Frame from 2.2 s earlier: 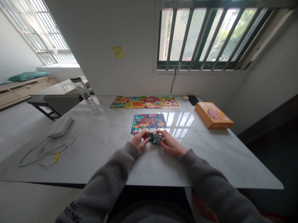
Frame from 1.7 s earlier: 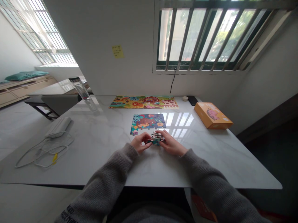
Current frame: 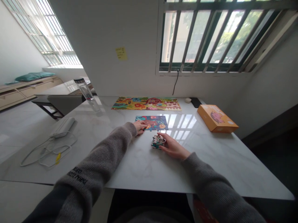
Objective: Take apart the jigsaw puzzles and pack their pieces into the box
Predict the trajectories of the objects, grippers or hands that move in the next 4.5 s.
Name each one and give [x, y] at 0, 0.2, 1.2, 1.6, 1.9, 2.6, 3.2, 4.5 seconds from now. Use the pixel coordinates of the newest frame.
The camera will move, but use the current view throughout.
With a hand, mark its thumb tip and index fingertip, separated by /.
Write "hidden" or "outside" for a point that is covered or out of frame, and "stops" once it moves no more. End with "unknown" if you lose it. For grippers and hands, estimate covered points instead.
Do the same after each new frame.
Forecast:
left hand: [142, 132]/[147, 128] [143, 131]/[146, 128] [147, 138]/[147, 139] [154, 145]/[150, 145] [153, 142]/[151, 140] [156, 145]/[155, 142] [157, 145]/[158, 131] [152, 129]/[155, 128]

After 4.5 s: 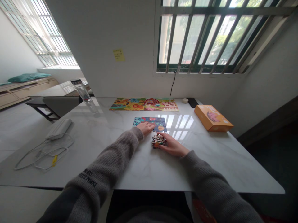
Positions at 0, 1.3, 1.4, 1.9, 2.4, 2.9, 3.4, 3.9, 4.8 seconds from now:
left hand: [150, 129]/[153, 128] [152, 143]/[151, 141] [152, 143]/[151, 141] [156, 145]/[156, 133] [154, 145]/[157, 131] [148, 134]/[151, 129] [143, 126]/[144, 126] [143, 126]/[145, 126] [142, 129]/[144, 129]

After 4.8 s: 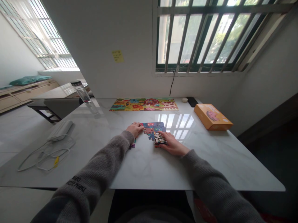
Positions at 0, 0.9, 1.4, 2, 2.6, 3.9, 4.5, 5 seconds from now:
dark red puzzle piece: hidden hidden [153, 140] [153, 148] [156, 142] hidden hidden hidden
left hand: [142, 129]/[144, 129] [156, 141]/[158, 132] [152, 138]/[148, 137] [156, 143]/[154, 142] [155, 145]/[153, 142] [157, 147]/[154, 144] [147, 133]/[151, 131] [147, 131]/[148, 131]

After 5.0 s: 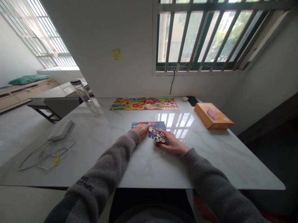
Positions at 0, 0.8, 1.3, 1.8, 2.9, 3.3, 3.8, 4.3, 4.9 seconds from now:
dark red puzzle piece: hidden [154, 141] [156, 145] [158, 147] hidden hidden hidden hidden hidden
blue puzzle piece: [151, 135] hidden hidden hidden hidden [151, 138] [149, 142] [161, 150] [162, 146]
left hand: [148, 130]/[148, 130] [152, 141]/[152, 138] [156, 147]/[151, 146] [157, 148]/[151, 146] [158, 145]/[154, 141] [153, 141]/[154, 131] [149, 139]/[150, 136] [158, 148]/[158, 145] [160, 145]/[156, 145]

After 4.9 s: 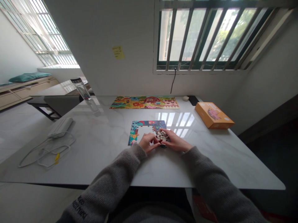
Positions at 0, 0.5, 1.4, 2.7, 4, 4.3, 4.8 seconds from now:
stack of puzzle pieces: [162, 136] [161, 137] [160, 138] [161, 137] [161, 137] [160, 137] [154, 138]
left hand: [160, 144]/[156, 144] [158, 143]/[156, 139] [134, 142]/[135, 141] [163, 149]/[159, 143] [160, 144]/[154, 143] [159, 145]/[155, 130] [154, 145]/[154, 131]
right hand: [162, 142]/[159, 129] [161, 143]/[159, 129] [161, 143]/[159, 129] [162, 141]/[158, 129] [161, 140]/[158, 129] [160, 145]/[159, 127] [166, 129]/[164, 124]

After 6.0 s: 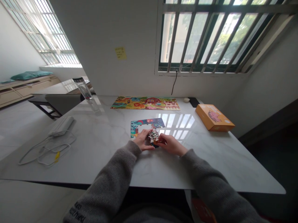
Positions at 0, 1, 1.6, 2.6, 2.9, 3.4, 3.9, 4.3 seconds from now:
dark blue corner puzzle piece: hidden [160, 121] [161, 126] [167, 133] [172, 132] [156, 140] hidden hidden
right hand: [156, 143]/[161, 143] [163, 127]/[160, 126] [158, 128]/[160, 123] [168, 131]/[166, 133] [169, 127]/[165, 125] [158, 139]/[157, 138] [165, 131]/[162, 129] [162, 139]/[164, 135]

